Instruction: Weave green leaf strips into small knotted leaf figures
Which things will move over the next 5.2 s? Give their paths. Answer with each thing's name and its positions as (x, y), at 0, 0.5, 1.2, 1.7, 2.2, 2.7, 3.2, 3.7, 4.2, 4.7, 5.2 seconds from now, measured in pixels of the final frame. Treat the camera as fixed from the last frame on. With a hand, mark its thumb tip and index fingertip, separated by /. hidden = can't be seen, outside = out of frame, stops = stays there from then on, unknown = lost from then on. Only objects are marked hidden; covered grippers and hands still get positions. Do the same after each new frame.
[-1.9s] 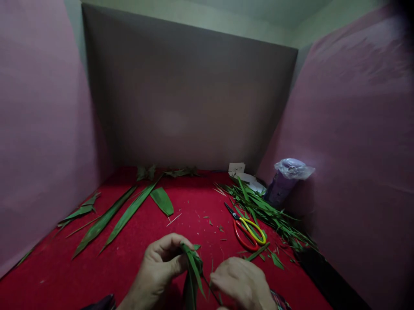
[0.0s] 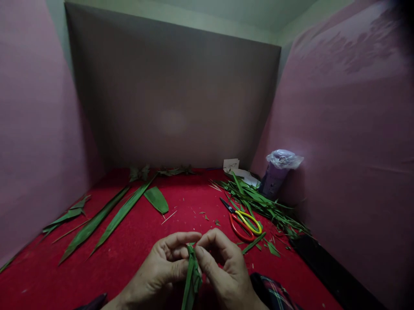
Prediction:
woven green leaf figure: (192, 270) (194, 275) (192, 257) (192, 258) (194, 263) (197, 262) (193, 262) (190, 263) (190, 265) (189, 261) (189, 261)
left hand: (200, 264)/(197, 238) (201, 267)/(194, 256) (191, 248)/(182, 245) (194, 252)/(188, 256) (201, 256)/(194, 259) (198, 253)/(194, 250) (195, 246)/(194, 248) (193, 246)/(191, 250) (197, 249)/(191, 254) (194, 254)/(194, 257) (195, 254)/(193, 260)
right hand: (196, 246)/(198, 256) (193, 246)/(195, 258) (196, 264)/(196, 252) (201, 264)/(198, 253) (204, 249)/(200, 257) (201, 242)/(202, 250) (198, 243)/(197, 248) (193, 247)/(197, 253) (195, 247)/(197, 252) (198, 259)/(194, 258) (198, 256)/(195, 258)

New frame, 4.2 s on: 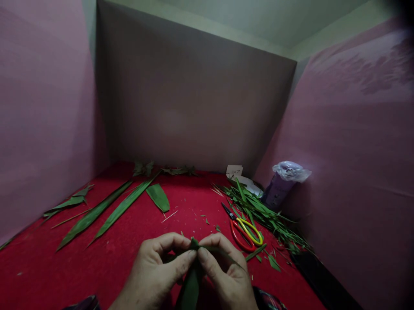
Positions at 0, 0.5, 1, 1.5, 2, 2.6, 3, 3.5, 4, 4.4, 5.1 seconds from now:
woven green leaf figure: (193, 267) (193, 262) (192, 263) (182, 248) (180, 247) (182, 250) (181, 248) (181, 248) (183, 250) (182, 250) (195, 266)
left hand: (202, 251)/(195, 256) (198, 256)/(198, 259) (199, 256)/(197, 262) (186, 230)/(182, 236) (186, 229)/(178, 238) (187, 230)/(178, 239) (185, 229)/(176, 239) (188, 230)/(178, 240) (188, 232)/(179, 242) (188, 233)/(180, 244) (200, 262)/(194, 258)
right hand: (200, 249)/(200, 254) (202, 262)/(199, 260) (201, 258)/(198, 260) (201, 251)/(194, 254) (194, 258)/(195, 279) (194, 261)/(195, 282) (195, 258)/(195, 276) (197, 260)/(197, 278) (197, 260)/(197, 278) (199, 251)/(194, 258) (209, 272)/(202, 256)

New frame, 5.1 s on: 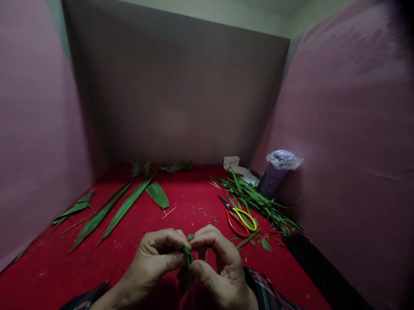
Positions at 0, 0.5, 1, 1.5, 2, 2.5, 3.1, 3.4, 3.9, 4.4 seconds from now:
left hand: (192, 256)/(186, 254) (193, 258)/(185, 244) (195, 259)/(191, 256) (191, 253)/(189, 251) (191, 251)/(192, 244) (190, 248)/(186, 250) (191, 246)/(188, 250) (187, 246)/(188, 249) (189, 245)/(190, 251) (189, 246)/(184, 254)
right hand: (196, 266)/(193, 252) (197, 256)/(192, 253) (196, 254)/(201, 257) (199, 256)/(201, 263) (198, 256)/(200, 262) (200, 244)/(202, 253) (197, 245)/(194, 249) (195, 247)/(192, 257) (197, 249)/(191, 255) (194, 249)/(191, 259)

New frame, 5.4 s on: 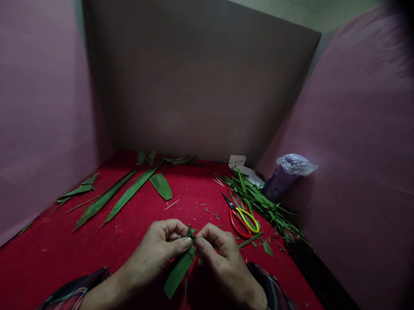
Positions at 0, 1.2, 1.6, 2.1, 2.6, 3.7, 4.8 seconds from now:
right hand: (196, 238)/(200, 253) (197, 240)/(195, 246) (199, 232)/(198, 247) (196, 242)/(196, 242) (193, 244)/(194, 244) (195, 240)/(196, 245) (197, 235)/(198, 243)

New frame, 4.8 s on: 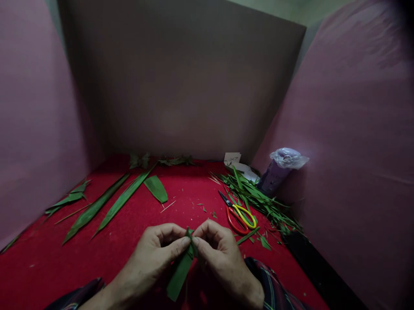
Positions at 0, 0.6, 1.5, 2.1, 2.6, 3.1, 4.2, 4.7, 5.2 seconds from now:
woven green leaf figure: (186, 255) (186, 253) (179, 250) (183, 244) (185, 245) (186, 242) (179, 254) (184, 262) (180, 260)
left hand: (194, 239)/(191, 243) (192, 236)/(190, 239) (188, 232)/(184, 240) (187, 234)/(190, 242) (189, 237)/(192, 243) (187, 240)/(192, 242) (187, 239)/(179, 243) (194, 245)/(185, 249) (192, 245)/(184, 249)
right hand: (193, 237)/(194, 245) (195, 235)/(197, 244) (198, 241)/(185, 245) (189, 243)/(188, 247) (189, 237)/(193, 247) (192, 236)/(193, 246) (193, 240)/(194, 237) (190, 237)/(195, 243) (192, 236)/(191, 235)

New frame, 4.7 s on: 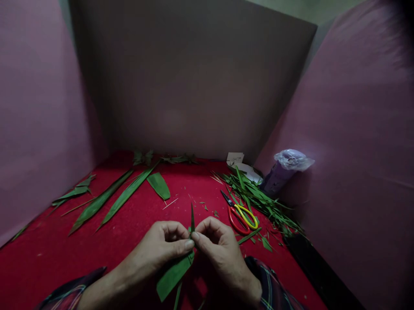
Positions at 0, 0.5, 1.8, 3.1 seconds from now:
right hand: (192, 234)/(197, 240) (194, 233)/(194, 232) (194, 242)/(192, 242) (200, 245)/(191, 248)

